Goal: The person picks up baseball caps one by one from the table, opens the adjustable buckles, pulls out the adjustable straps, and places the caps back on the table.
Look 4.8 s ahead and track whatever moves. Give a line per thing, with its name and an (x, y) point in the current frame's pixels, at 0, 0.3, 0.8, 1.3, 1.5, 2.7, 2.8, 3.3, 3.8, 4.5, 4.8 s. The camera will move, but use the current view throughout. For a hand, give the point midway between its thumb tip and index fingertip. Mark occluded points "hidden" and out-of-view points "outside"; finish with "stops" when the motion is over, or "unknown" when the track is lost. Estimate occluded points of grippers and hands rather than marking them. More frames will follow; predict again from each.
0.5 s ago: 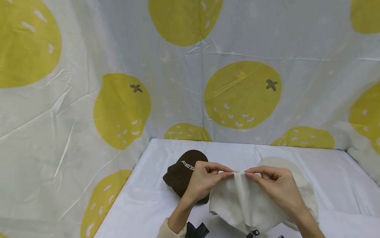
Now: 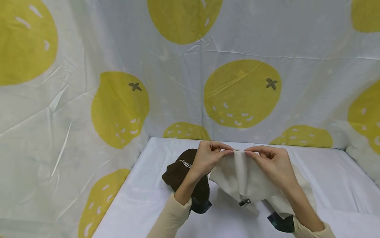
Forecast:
cream baseball cap with COLORADO lettering: (242, 177) (238, 163) (233, 174) (234, 179) stops
left hand: (230, 152) (228, 138) (224, 156) (220, 171) (218, 171) (236, 172) (242, 172) (265, 177) (277, 180) stops
right hand: (242, 154) (239, 139) (234, 157) (232, 172) (229, 172) (252, 174) (257, 174) (284, 178) (298, 185) stops

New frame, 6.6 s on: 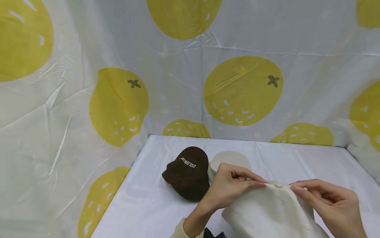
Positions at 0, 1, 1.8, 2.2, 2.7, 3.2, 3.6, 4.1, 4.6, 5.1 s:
off-white baseball cap with silver buckle: (273, 213) (254, 206) (247, 196) (233, 194) (235, 193) (246, 193) (254, 194) (262, 189) (271, 186) (269, 187)
left hand: (262, 185) (237, 171) (224, 160) (214, 154) (216, 156) (219, 159) (224, 162) (228, 163) (250, 182) (250, 178)
right hand: (293, 188) (267, 177) (273, 182) (257, 195) (249, 184) (260, 180) (269, 173) (279, 166) (290, 163) (285, 164)

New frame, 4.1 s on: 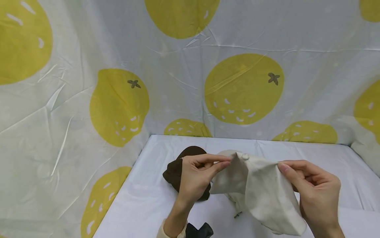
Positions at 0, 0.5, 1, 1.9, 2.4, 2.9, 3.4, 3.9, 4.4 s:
off-white baseball cap with silver buckle: (260, 189) (269, 186) (267, 187) (259, 193) (246, 194) (241, 189) (236, 185) stops
left hand: (226, 163) (248, 182) (249, 178) (242, 172) (234, 166) (230, 161) (223, 157) (224, 157) (231, 162)
right hand: (278, 165) (289, 162) (284, 164) (273, 165) (259, 172) (249, 201) (238, 214) (241, 213) (245, 205)

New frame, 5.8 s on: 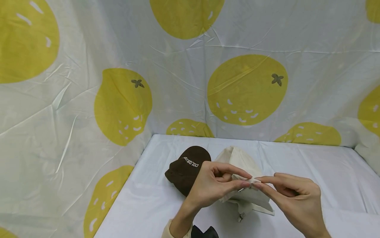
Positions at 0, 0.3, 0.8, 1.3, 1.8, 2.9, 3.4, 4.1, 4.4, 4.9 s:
left hand: (246, 183) (246, 182) (245, 181) (244, 180) (244, 179) (245, 179) (240, 175) stops
right hand: (255, 186) (255, 185) (254, 183) (254, 181) (255, 180) (250, 185) (253, 180) (245, 181) stops

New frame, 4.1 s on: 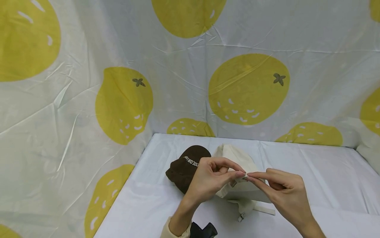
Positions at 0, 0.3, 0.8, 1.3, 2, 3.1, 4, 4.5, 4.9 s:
left hand: (240, 175) (243, 179) (242, 178) (240, 177) (239, 178) (229, 163) (203, 152) (205, 153) (207, 153)

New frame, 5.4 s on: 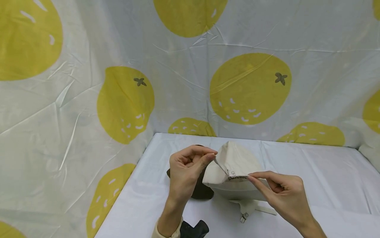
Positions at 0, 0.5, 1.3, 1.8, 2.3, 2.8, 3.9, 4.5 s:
left hand: (211, 155) (216, 158) (221, 163) (226, 166) (231, 173) (233, 175) (221, 157) (219, 155)
right hand: (246, 182) (246, 181) (244, 182) (244, 182) (238, 189) (237, 191) (244, 185) (249, 181)

